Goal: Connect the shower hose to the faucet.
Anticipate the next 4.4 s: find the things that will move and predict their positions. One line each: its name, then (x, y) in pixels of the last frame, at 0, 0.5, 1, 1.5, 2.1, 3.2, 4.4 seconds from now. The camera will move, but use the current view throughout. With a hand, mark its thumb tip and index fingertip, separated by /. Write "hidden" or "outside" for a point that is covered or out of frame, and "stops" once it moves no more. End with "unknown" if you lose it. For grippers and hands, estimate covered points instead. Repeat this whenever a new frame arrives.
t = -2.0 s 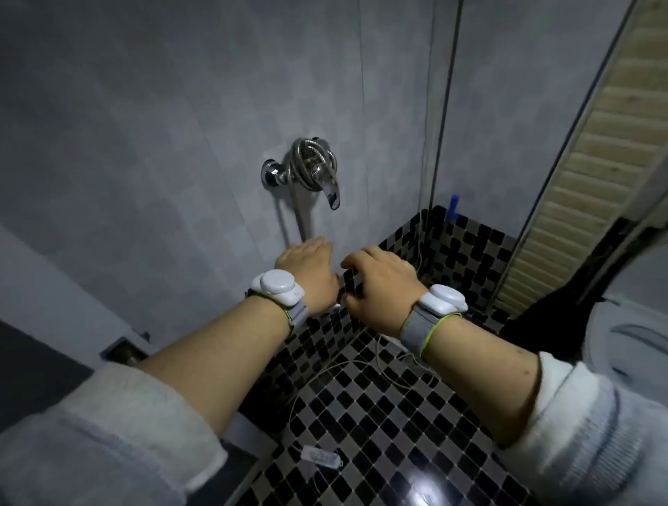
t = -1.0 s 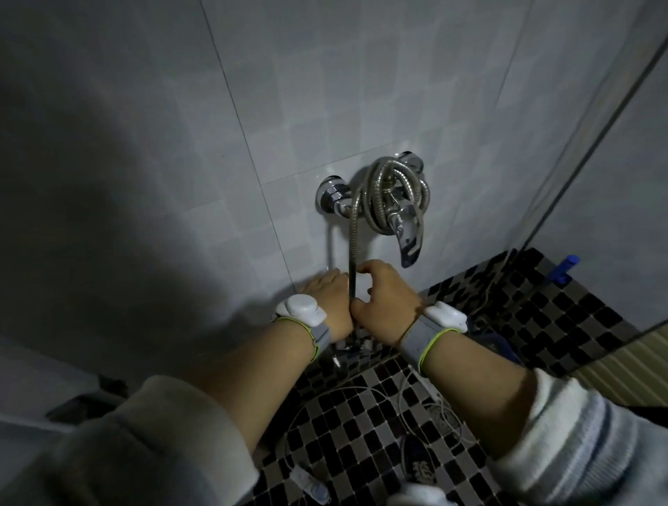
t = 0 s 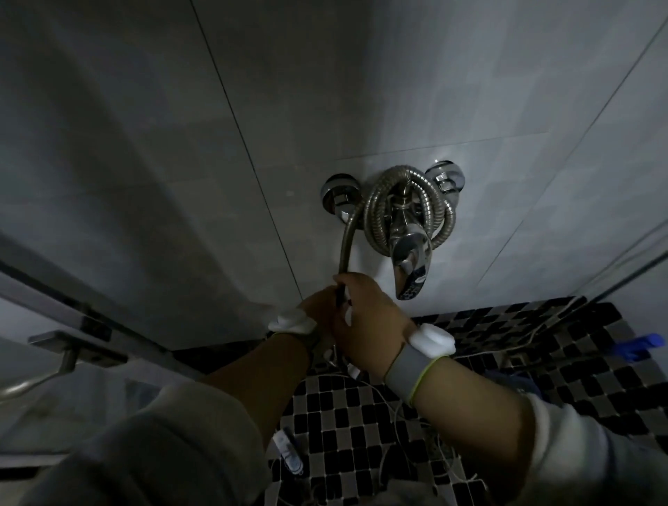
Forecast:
chrome shower head: (339, 362) (333, 363) (320, 352) (308, 366) (296, 360) (297, 353) (289, 356)
metal shower hose: (376, 209) (327, 253) (334, 224) (361, 249) (338, 290) (346, 304) (331, 281)
left hand: (342, 301)/(338, 295) (333, 290)/(332, 296) (334, 279)/(316, 293) (308, 310)/(303, 321) (281, 288)/(280, 303) (287, 274)/(281, 286) (283, 276)/(274, 285)
right hand: (335, 303)/(333, 281) (344, 220)/(331, 200) (363, 179)/(352, 169) (397, 256)/(406, 247) (335, 209)/(342, 188) (376, 257)/(397, 262) (349, 207)/(360, 196)

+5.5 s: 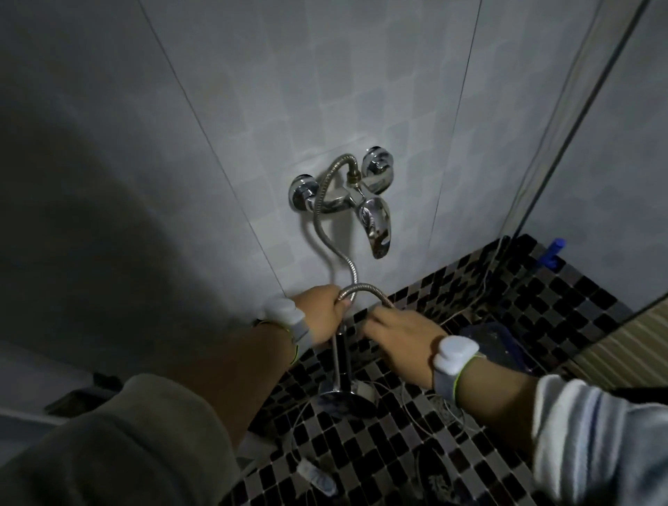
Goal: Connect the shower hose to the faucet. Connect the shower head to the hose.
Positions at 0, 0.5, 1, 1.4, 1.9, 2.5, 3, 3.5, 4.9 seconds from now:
chrome shower head: (347, 394) (446, 379) (426, 358) (438, 278) (435, 243) (376, 265) (356, 270) (322, 288) (220, 93)
metal shower hose: (347, 261) (336, 244) (339, 253) (351, 263) (353, 284) (340, 305) (341, 333) (354, 331) (268, 485)
left hand: (348, 296)/(341, 308) (399, 268)/(394, 281) (356, 270)/(345, 290) (368, 267)/(360, 265) (347, 304)/(370, 291) (342, 321)/(340, 301) (355, 322)/(335, 323) (329, 353)/(306, 344) (242, 361)/(243, 355)
right hand: (385, 340)/(362, 332) (402, 348)/(388, 346) (441, 275)/(430, 272) (433, 278)/(429, 281) (391, 288)/(391, 284) (348, 324)/(348, 330) (340, 319)/(339, 328) (356, 324)/(351, 325) (144, 276)/(182, 269)

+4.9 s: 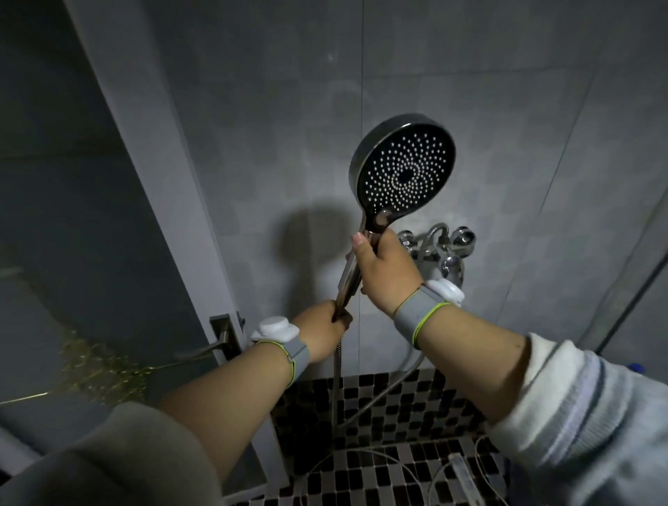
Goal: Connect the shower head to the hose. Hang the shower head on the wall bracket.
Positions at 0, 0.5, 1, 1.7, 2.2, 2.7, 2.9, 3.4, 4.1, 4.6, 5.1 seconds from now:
chrome shower head: (402, 172) (390, 23) outside outside outside outside outside outside outside outside outside
metal shower hose: (338, 402) (338, 368) (361, 285) (351, 181) (328, 139) (316, 134) (319, 134) (321, 125) (327, 114) (321, 113) (324, 110)
left hand: (350, 315)/(346, 317) (359, 224)/(359, 226) (382, 149)/(379, 159) (380, 42)/(359, 70) outside/(325, 15) outside/(305, 14) outside/(304, 17) outside/(301, 0) outside outside outside
right hand: (353, 231)/(357, 240) (347, 124)/(355, 130) (358, 91)/(372, 84) outside outside outside outside outside outside outside outside

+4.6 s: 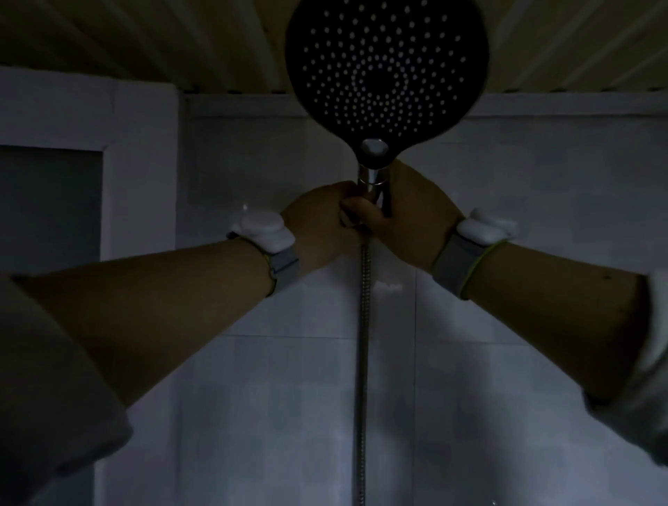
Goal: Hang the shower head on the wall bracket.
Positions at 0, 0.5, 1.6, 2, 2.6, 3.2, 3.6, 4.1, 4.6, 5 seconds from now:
chrome shower head: (382, 78) (362, 82) (368, 60) (361, 70) (364, 72) (373, 77) (381, 91) (381, 91) hidden hidden
metal shower hose: (362, 376) (367, 375) (370, 374) (373, 382) (378, 382) (370, 402) stops
left hand: (367, 227)/(358, 206) (376, 232)/(356, 204) (386, 203)/(377, 189) (390, 203)/(372, 190) (355, 233)/(346, 203) (348, 257)/(354, 226) (352, 271)/(351, 267) (409, 362)/(408, 346) outside outside
right hand: (347, 195)/(365, 191) (349, 209)/(360, 188) (361, 227)/(364, 213) (360, 227)/(360, 211) (394, 214)/(384, 198) (358, 220)/(366, 196) (369, 237)/(384, 192) (431, 358)/(426, 323) outside outside

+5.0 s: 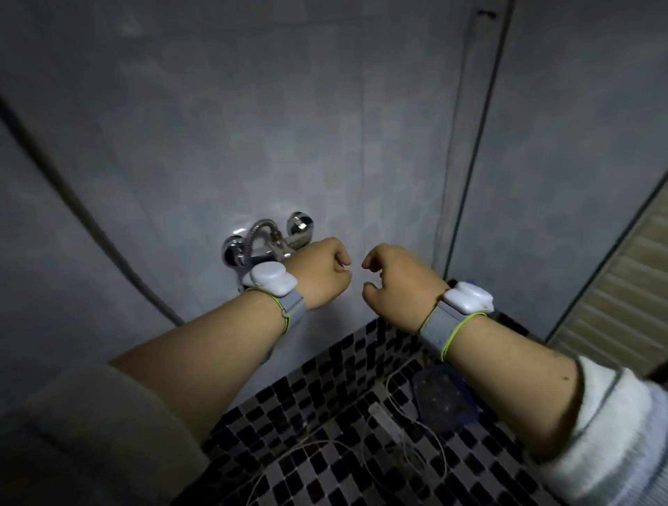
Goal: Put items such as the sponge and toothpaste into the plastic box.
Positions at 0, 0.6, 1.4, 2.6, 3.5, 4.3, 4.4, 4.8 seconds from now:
left hand: (350, 269)/(349, 262) (441, 375)/(440, 369) outside unknown
right hand: (363, 282)/(364, 263) (444, 387)/(454, 377) outside unknown

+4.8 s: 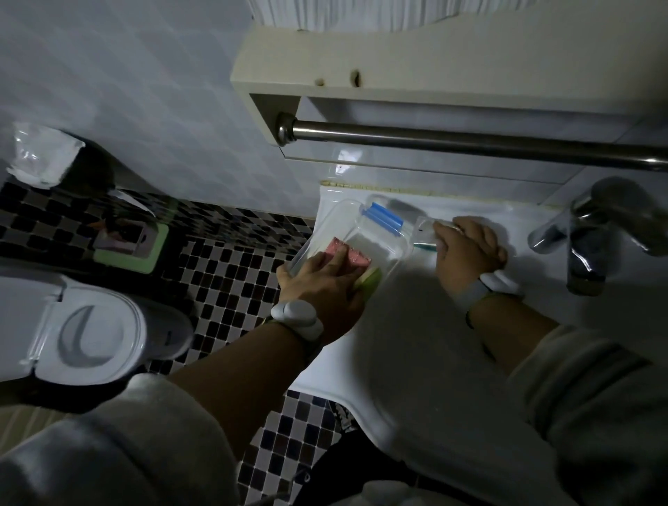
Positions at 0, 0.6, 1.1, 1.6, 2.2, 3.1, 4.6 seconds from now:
silver and teal toothpaste tubes: (433, 235) (436, 238) (438, 246) (435, 247) (391, 224) (354, 225) (348, 249)
left hand: (370, 282)/(369, 262) (365, 290)/(361, 262) (365, 294)/(360, 266) (371, 280)/(350, 260) (380, 241)/(379, 250) (339, 299)/(326, 262) (355, 320)/(336, 263)
right hand: (440, 242)/(437, 229) (421, 236)/(456, 239) (426, 248)/(442, 256) (444, 227)/(433, 250) (398, 230)/(388, 230) (355, 234)/(367, 240) (361, 247)/(350, 229)

